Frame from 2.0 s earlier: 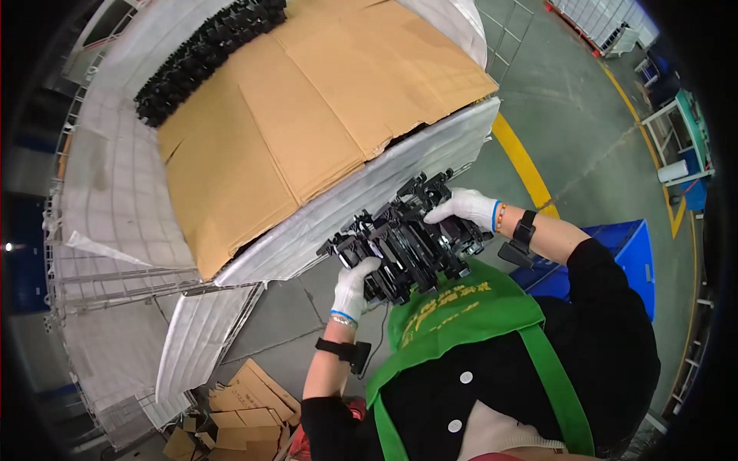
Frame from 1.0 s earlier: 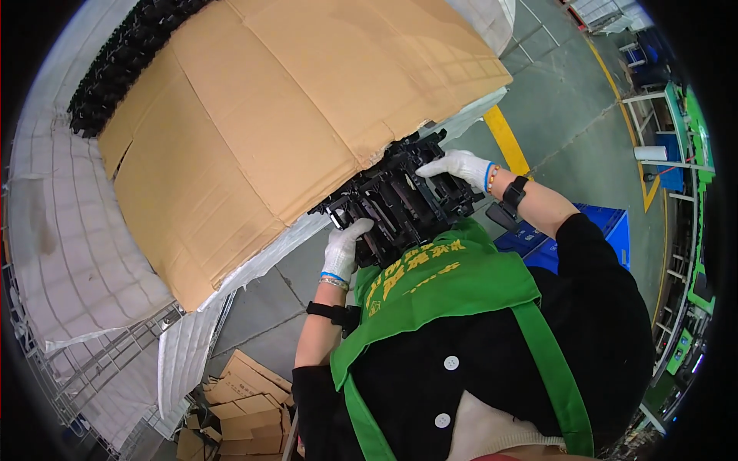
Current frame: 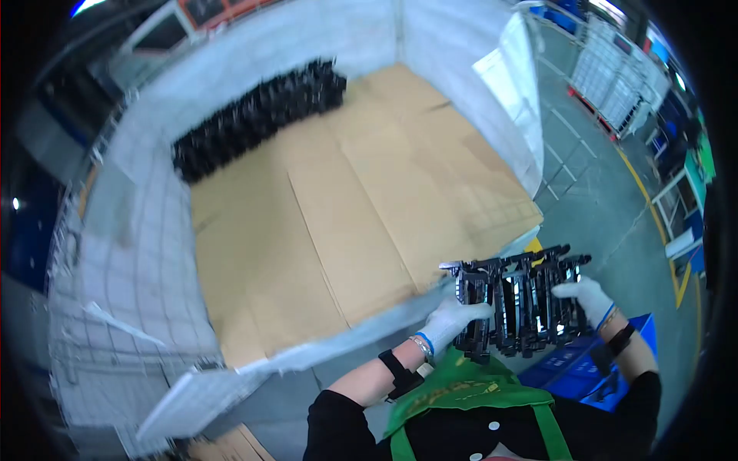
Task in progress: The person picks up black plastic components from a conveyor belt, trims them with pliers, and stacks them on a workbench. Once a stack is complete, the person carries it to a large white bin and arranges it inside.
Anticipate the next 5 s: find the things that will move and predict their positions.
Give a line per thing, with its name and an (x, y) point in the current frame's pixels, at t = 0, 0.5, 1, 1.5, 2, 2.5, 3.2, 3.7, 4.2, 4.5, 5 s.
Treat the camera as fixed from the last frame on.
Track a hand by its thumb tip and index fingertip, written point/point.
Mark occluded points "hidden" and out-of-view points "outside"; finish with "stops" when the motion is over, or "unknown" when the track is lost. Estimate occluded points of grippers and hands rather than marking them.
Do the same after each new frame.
stack of black plastic components: (519, 303) (409, 171) (377, 111) (367, 98) (346, 95) (351, 90) (350, 81) (349, 80) (349, 80) (349, 80) hidden
left hand: (478, 310)/(472, 306) (383, 141)/(374, 144) (360, 75)/(346, 79) (348, 70)/(341, 78) (328, 74)/(318, 86) (328, 67)/(310, 75) (368, 77)/(360, 56) (393, 98)/(386, 70) (409, 258)/(376, 239) (435, 295)/(401, 289) (472, 437)/(457, 447)
right hand: (550, 288)/(541, 275) (462, 146)/(452, 146) (413, 83)/(409, 84) (391, 65)/(388, 69) (364, 58)/(370, 62) (365, 55)/(381, 57) (378, 70)/(379, 52) (384, 79)/(393, 58) (363, 202)/(356, 170) (381, 281)/(354, 263) (418, 418)/(393, 428)

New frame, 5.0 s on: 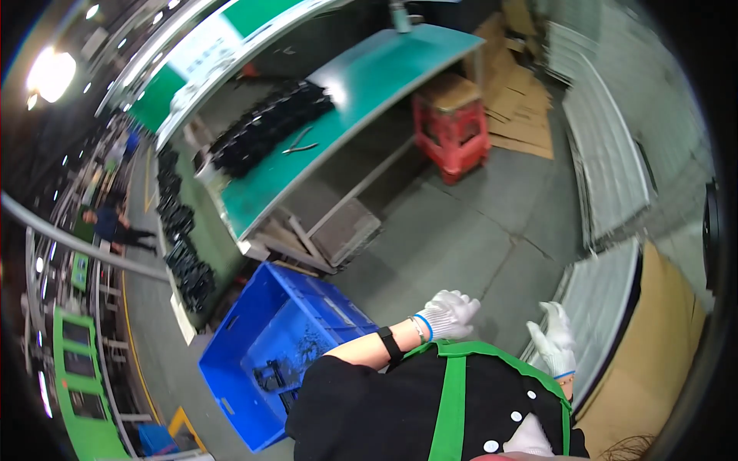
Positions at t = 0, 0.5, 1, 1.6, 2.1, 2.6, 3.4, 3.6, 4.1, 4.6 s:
cutting pliers: (299, 144) (299, 144) (299, 144) (299, 144) (299, 144) (294, 149) (301, 130) (302, 134) (313, 138) (295, 117)
black plastic frame component: hidden (195, 278) (195, 278) (205, 296) (191, 321) (187, 296) (247, 162) (282, 151) (292, 152) (268, 136)
black plastic frame component: hidden hidden hidden hidden (205, 304) (203, 288) (245, 191) (247, 185) stops
left hand: (467, 331)/(470, 311) (399, 277)/(390, 270) (315, 167)/(299, 157) (220, 318)/(226, 329) (209, 326)/(212, 322) (205, 304)/(206, 298) (252, 196)/(246, 193) (286, 183)/(285, 179) (295, 180)/(295, 179) (278, 159)/(281, 158)
right hand: (532, 326)/(545, 304) (429, 234)/(427, 218) (320, 95)/(331, 93) (365, 106)/(368, 100) (346, 149)/(326, 133) (326, 150)/(308, 138) (317, 141)/(313, 137) (326, 137)/(318, 131) (337, 137)/(326, 135) (317, 128)/(314, 121)

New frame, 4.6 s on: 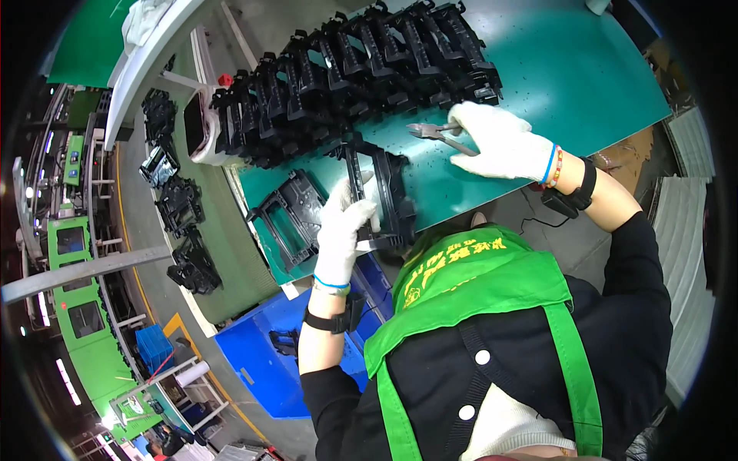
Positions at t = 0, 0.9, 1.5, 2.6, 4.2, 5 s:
cutting pliers: (438, 135) (449, 131) (483, 173) (461, 210) (563, 75) (333, 202)
black plastic frame component: (375, 194) (404, 158) (421, 168) (416, 177) (509, 53) (509, 53)
black plastic frame component: (194, 267) (194, 267) (194, 267) (194, 267) (192, 295) (197, 289)
left hand: (373, 205)/(373, 184) (425, 186)/(397, 154) (457, 190)/(435, 152) (300, 248)/(275, 228) (221, 284)/(207, 290) (219, 270)/(208, 273)
right hand: (462, 157)/(457, 129) (462, 160)/(472, 148) (466, 183)/(476, 195) (477, 224)/(457, 206) (559, 87)/(563, 65) (370, 219)/(367, 199)

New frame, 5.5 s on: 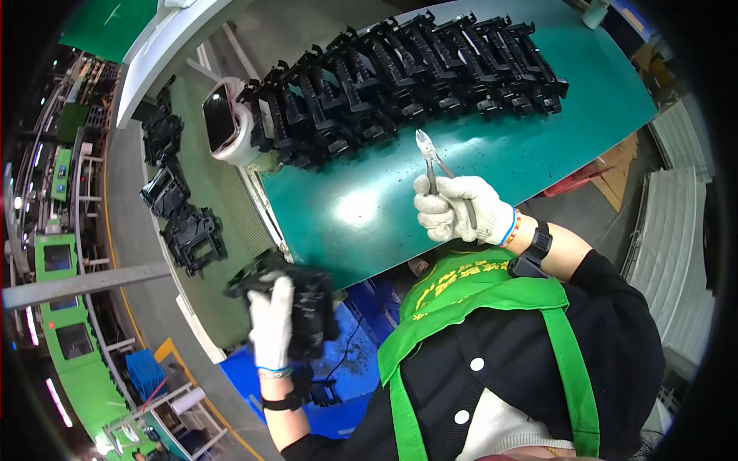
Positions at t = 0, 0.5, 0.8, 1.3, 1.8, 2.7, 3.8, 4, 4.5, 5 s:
cutting pliers: (436, 167) (492, 151) (499, 157) (499, 155) (480, 136) (477, 153) (464, 223) (492, 207) (627, 190) (631, 139)
black plastic frame component: (288, 305) (445, 194) (363, 215) (356, 208) (356, 208) (356, 208) (356, 208) (356, 208) (395, 208) (593, 80)
black plastic frame component: (302, 297) (445, 167) (451, 165) (449, 165) (454, 202) (399, 189) (447, 178) (461, 175) (581, 162) (617, 104)
left hand: (284, 279)/(269, 272) (422, 166)/(415, 167) (339, 186)/(332, 191) (426, 185)/(398, 175) (410, 193)/(430, 161) (380, 219)/(361, 200) (431, 197)/(425, 188) (389, 212)/(376, 199) (367, 243)/(345, 193) (587, 78)/(582, 63)
right hand: (446, 179)/(420, 187) (482, 172)/(468, 150) (499, 169)/(490, 145) (508, 163)/(494, 143) (503, 135)/(481, 121) (486, 161)/(476, 134) (483, 223)/(459, 208) (503, 216)/(478, 199) (610, 211)/(604, 179) (618, 137)/(623, 116)

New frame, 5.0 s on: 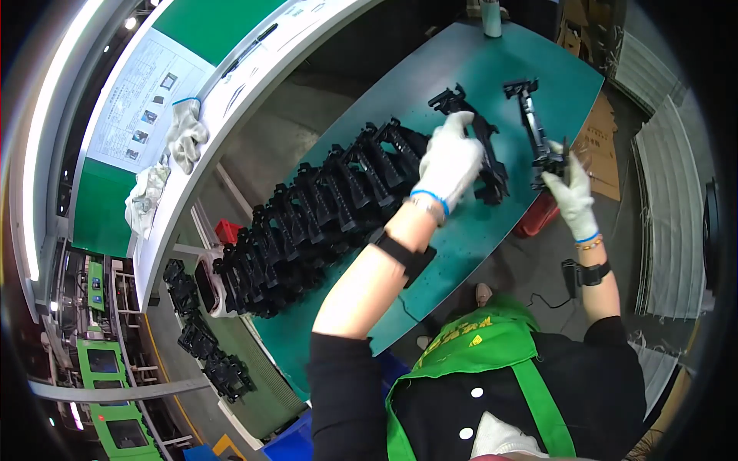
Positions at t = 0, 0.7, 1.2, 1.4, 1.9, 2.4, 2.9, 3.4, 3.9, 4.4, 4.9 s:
cutting pliers: (565, 165) (491, 157) (461, 198) (406, 266) (382, 330) (363, 349) (370, 335) (382, 317) (410, 277) (400, 284) (338, 335)
black plastic frame component: (475, 144) (423, 159) (423, 159) (423, 159) (423, 159) (423, 159) (423, 159) (423, 159) hidden hidden hidden
black plastic frame component: (534, 133) (451, 143) (444, 147) stops
black plastic frame component: (231, 376) (231, 376) (231, 376) (234, 385) (242, 389) (219, 398) (249, 413) (312, 343) (323, 324) (317, 349) (315, 356)
black plastic frame component: hidden hidden (217, 374) (217, 374) (217, 374) (222, 379) (255, 419) (335, 346) (375, 323) stops
left hand: (468, 146)/(466, 123) (416, 229)/(407, 216) (266, 374)/(260, 374) (255, 391)/(254, 404) (254, 390)/(248, 398) (222, 390)/(224, 380) (262, 427)/(242, 422) (325, 365)/(313, 343) (336, 350)/(326, 330) (311, 370)/(298, 360) (306, 365)/(296, 358)
right hand: (546, 174)/(547, 142) (486, 173)/(473, 145) (464, 204)/(452, 178) (409, 268)/(386, 252) (387, 333)/(363, 324) (372, 349)/(346, 341) (375, 344)/(363, 330) (389, 329)/(379, 313) (430, 279)/(416, 264) (418, 282)/(400, 271) (353, 330)/(340, 320)

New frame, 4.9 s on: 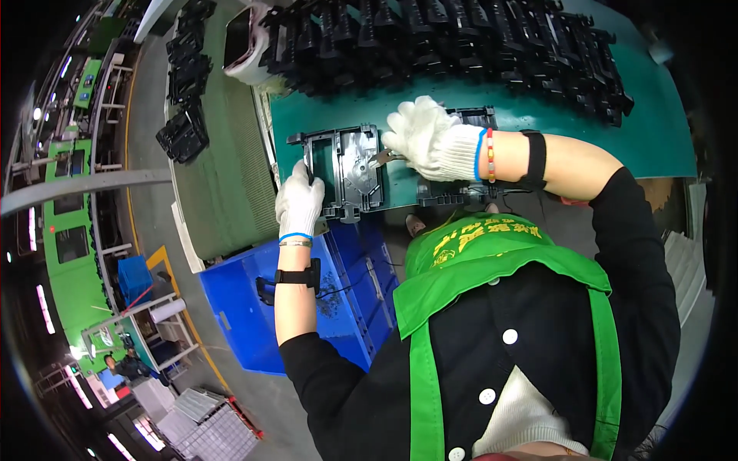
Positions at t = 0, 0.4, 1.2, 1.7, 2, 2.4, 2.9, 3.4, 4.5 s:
cutting pliers: (389, 157) (383, 159) (324, 122) (329, 120) (334, 120) (357, 127) (363, 150) (472, 179) hidden
black plastic frame component: (340, 171) (341, 174) (301, 184) (312, 175) (315, 173) (306, 176) (321, 183) (329, 176) (424, 178)
black plastic frame component: (459, 156) (459, 156) (459, 156) (459, 156) (459, 156) (459, 156) (459, 156) (458, 155) (675, 127)
left hand: (315, 180)/(304, 168) (320, 180)/(307, 163) (318, 182)/(306, 155) (330, 173)/(308, 153) (337, 171)/(312, 149) (344, 177)/(310, 153) (365, 177)/(338, 159) (375, 166)/(356, 145) (436, 219)/(398, 149)
right hand: (412, 160)/(401, 141) (407, 150)/(392, 139) (353, 130)/(337, 107) (354, 130)/(339, 105) (356, 130)/(352, 109) (352, 157)/(370, 156) (350, 163)/(366, 174) (485, 200)/(453, 159) (656, 119)/(655, 100)

